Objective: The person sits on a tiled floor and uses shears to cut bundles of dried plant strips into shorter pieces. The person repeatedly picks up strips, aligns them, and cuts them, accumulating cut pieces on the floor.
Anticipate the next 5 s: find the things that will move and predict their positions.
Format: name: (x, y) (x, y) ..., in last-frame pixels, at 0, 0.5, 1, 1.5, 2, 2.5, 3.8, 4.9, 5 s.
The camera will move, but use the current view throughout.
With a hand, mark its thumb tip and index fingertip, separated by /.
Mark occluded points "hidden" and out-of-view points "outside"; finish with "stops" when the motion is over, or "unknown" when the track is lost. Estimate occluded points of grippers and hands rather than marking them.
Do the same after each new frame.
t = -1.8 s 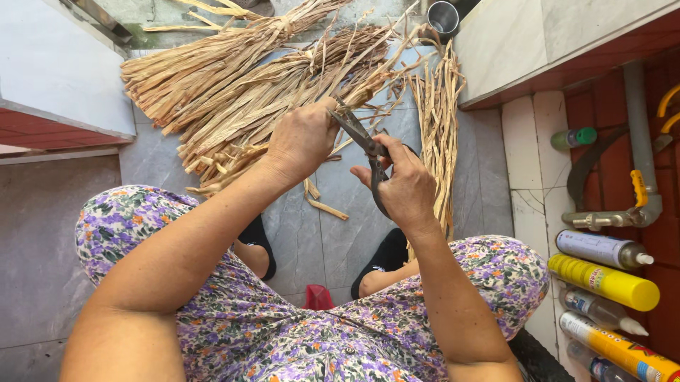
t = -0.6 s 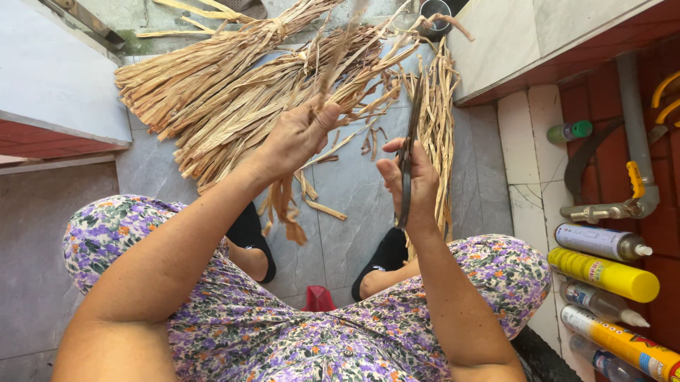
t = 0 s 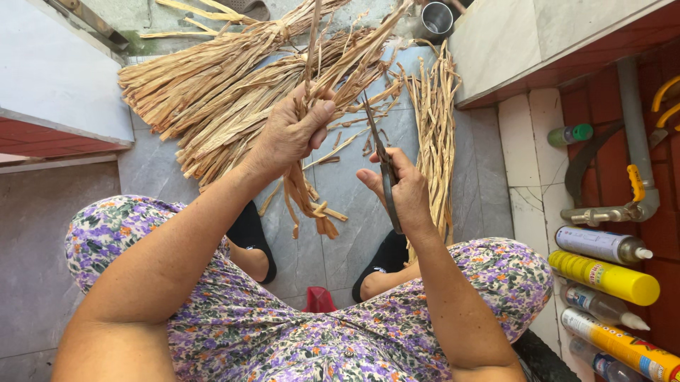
large metal shears: (381, 154) (380, 151) (378, 152) (382, 147) (383, 144) (414, 141) (439, 128) (390, 140) (389, 139)
bunch of dried plant strips: (306, 111) (302, 115) (302, 116) (306, 117) (313, 125) (307, 124) (300, 128) (286, 122) (287, 123)
left hand: (330, 102)/(335, 102) (331, 109)/(331, 110) (330, 108)/(328, 114) (326, 98)/(337, 117) (338, 117)/(336, 131) (335, 113)/(343, 110) (327, 120)/(328, 145) (310, 108)/(299, 138) (313, 110)/(301, 137)
right hand: (358, 173)/(375, 162) (358, 175)/(375, 160) (354, 178)/(372, 156) (358, 174)/(375, 158) (361, 172)/(379, 158) (387, 154)/(395, 152) (419, 129)/(416, 133) (374, 153)/(374, 157) (374, 151)/(373, 156)

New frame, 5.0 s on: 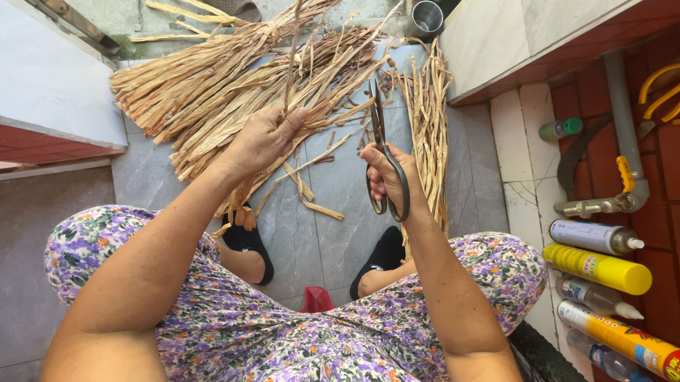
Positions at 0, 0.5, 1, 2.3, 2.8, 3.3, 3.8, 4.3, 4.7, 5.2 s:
large metal shears: (380, 138) (381, 135) (386, 138) (530, 132) outside outside (674, 156) (577, 124) (537, 102) (544, 107)
bunch of dried plant strips: (278, 124) (286, 127) (265, 120) (485, 146) (454, 105) (438, 150) (433, 152) hidden hidden hidden
left hand: (304, 111)/(293, 138) (309, 116)/(304, 144) (290, 96)/(300, 115) (457, 188)/(465, 151) (476, 107)/(477, 105) (454, 173)/(432, 168) (436, 198)/(427, 173) (273, 150)/(258, 124) (282, 151)/(283, 148) (276, 169)/(267, 145)
right hand: (365, 150)/(365, 154) (365, 151)/(366, 153) (369, 149)/(368, 153) (482, 128)/(500, 111) outside outside (659, 158)/(644, 144) (566, 128)/(551, 119) (516, 111)/(507, 106) (525, 111)/(513, 110)

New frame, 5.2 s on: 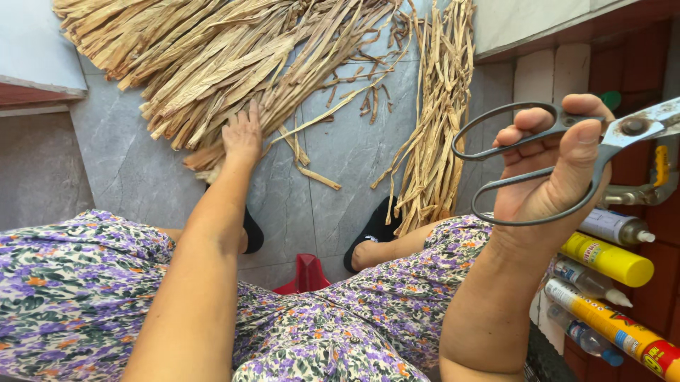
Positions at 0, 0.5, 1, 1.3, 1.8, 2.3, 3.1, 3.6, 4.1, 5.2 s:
large metal shears: (616, 133) (626, 135) (562, 114) (549, 105) (558, 118) (546, 124) (553, 149) (508, 138) (453, 145) (427, 137)
bunch of dried plant strips: hidden hidden (288, 80) (291, 83) (257, 87) (258, 116) (236, 102) (277, 118) (273, 79) (397, 138)
left hand: (263, 136)/(252, 108) (261, 117)/(252, 101) (288, 71)/(287, 67) (292, 78)/(290, 71) (256, 111)/(258, 98) (259, 146)/(243, 107) (208, 143)/(203, 143) (262, 150)/(261, 142) (289, 72)/(305, 73) (375, 219)/(374, 176)
right hand: (590, 137)/(567, 123) (598, 135)/(571, 122) (525, 112)/(519, 106) (508, 110)/(505, 101) (517, 121)/(515, 107) (503, 121)/(506, 107) (506, 145)/(509, 126) (458, 142)/(466, 124) (416, 155)/(433, 118) (380, 164)/(394, 141)

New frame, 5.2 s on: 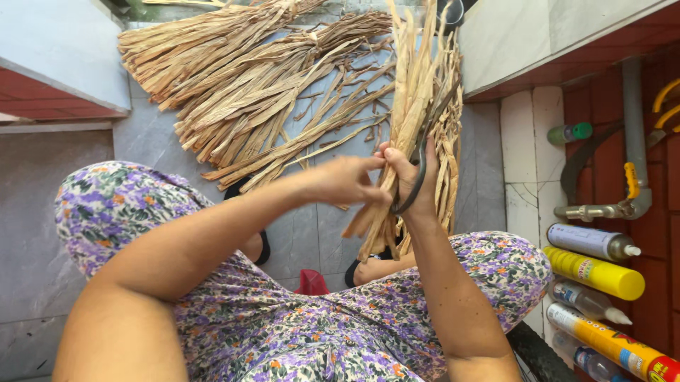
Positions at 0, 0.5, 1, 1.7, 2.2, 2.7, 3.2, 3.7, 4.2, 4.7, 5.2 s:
large metal shears: (427, 129) (355, 189) (329, 202) (415, 143) (410, 146) (419, 131) (418, 132) (384, 139) (384, 135) (387, 142) (385, 135)
bunch of dried plant strips: (404, 133) (333, 105) (299, 80) (320, 102) (324, 106) (332, 112) (334, 116) (330, 100) (333, 100) (325, 99) (327, 90)
left hand: (384, 200)/(383, 170) (355, 89)/(361, 72) (303, 24)/(330, 43) (352, 96)/(360, 110) (352, 94)/(366, 113) (353, 108)/(363, 123) (358, 118)/(357, 121) (352, 100)/(345, 99) (357, 105)/(349, 91) (337, 77)/(338, 112) (341, 86)/(334, 92)
right hand: (390, 151)/(401, 134) (324, 197)/(336, 172) (310, 213)/(324, 184) (387, 151)/(402, 128) (385, 156)/(397, 143) (391, 147)/(412, 125) (392, 147)/(409, 129) (366, 162)/(387, 137) (371, 160)/(389, 135) (369, 162)/(387, 139) (373, 159)/(394, 134)

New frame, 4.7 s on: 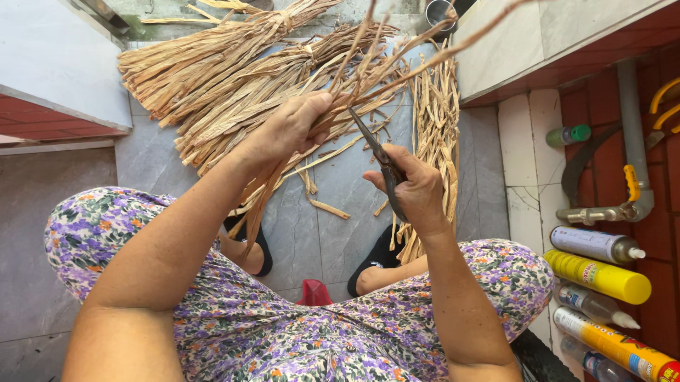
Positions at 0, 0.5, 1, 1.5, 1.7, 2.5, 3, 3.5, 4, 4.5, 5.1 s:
large metal shears: (380, 155) (378, 148) (374, 150) (430, 137) (436, 132) (424, 135) (426, 136) (398, 141) (414, 143) (399, 147) (414, 132)
bunch of dried plant strips: (317, 117) (323, 106) (327, 108) (322, 100) (325, 101) (313, 107) (274, 81) (273, 95) (314, 115) (319, 125) (307, 105)
left hand: (326, 95)/(330, 128) (332, 103)/(326, 108) (336, 107)/(332, 109) (325, 103)/(325, 103) (324, 106)/(328, 100) (302, 128)/(310, 115) (274, 100)/(281, 95) (280, 108)/(287, 105) (302, 137)/(305, 127) (309, 139)/(311, 127) (287, 124)/(298, 113)
right hand: (363, 176)/(380, 152) (368, 172)/(387, 147) (362, 172)/(379, 150) (403, 143)/(416, 135) (410, 140)/(420, 130) (408, 140)/(408, 135) (410, 143)/(405, 138) (382, 151)/(385, 152) (389, 153)/(399, 136) (377, 160)/(386, 153) (402, 136)/(398, 135)

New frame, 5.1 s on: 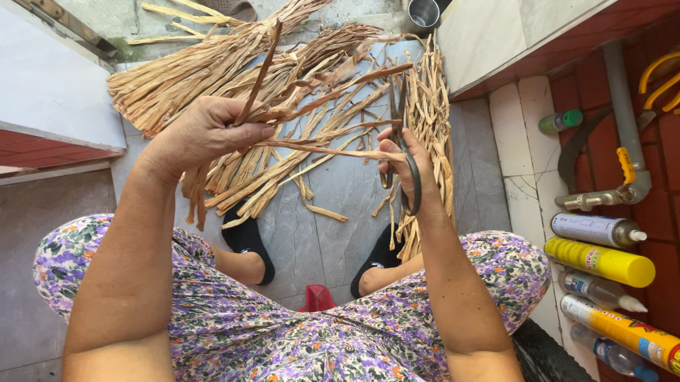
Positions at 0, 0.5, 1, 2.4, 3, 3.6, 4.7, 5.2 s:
large metal shears: (397, 133) (387, 126) (386, 131) (504, 119) outside (587, 149) (588, 126) (554, 112)
bunch of dried plant strips: (250, 119) (243, 129) (225, 118) (527, 109) (452, 140) (434, 137) hidden hidden
bunch of dried plant strips: (295, 157) (295, 157) (295, 157) (295, 157) (295, 157) (295, 157) (296, 112) (280, 115)
left hand: (267, 134)/(279, 122) (267, 140)/(276, 141) (276, 105)/(290, 99) (436, 187)/(433, 190) (439, 198)/(419, 189) (329, 157)/(316, 131) (309, 124)/(295, 123) (287, 130)/(280, 123)
right hand: (385, 138)/(382, 137) (374, 143)/(372, 140) (375, 142)/(372, 139) (451, 115)/(483, 101) (666, 149)/(667, 136) (596, 145)/(583, 132) (574, 126)/(562, 116) (540, 116)/(529, 115)

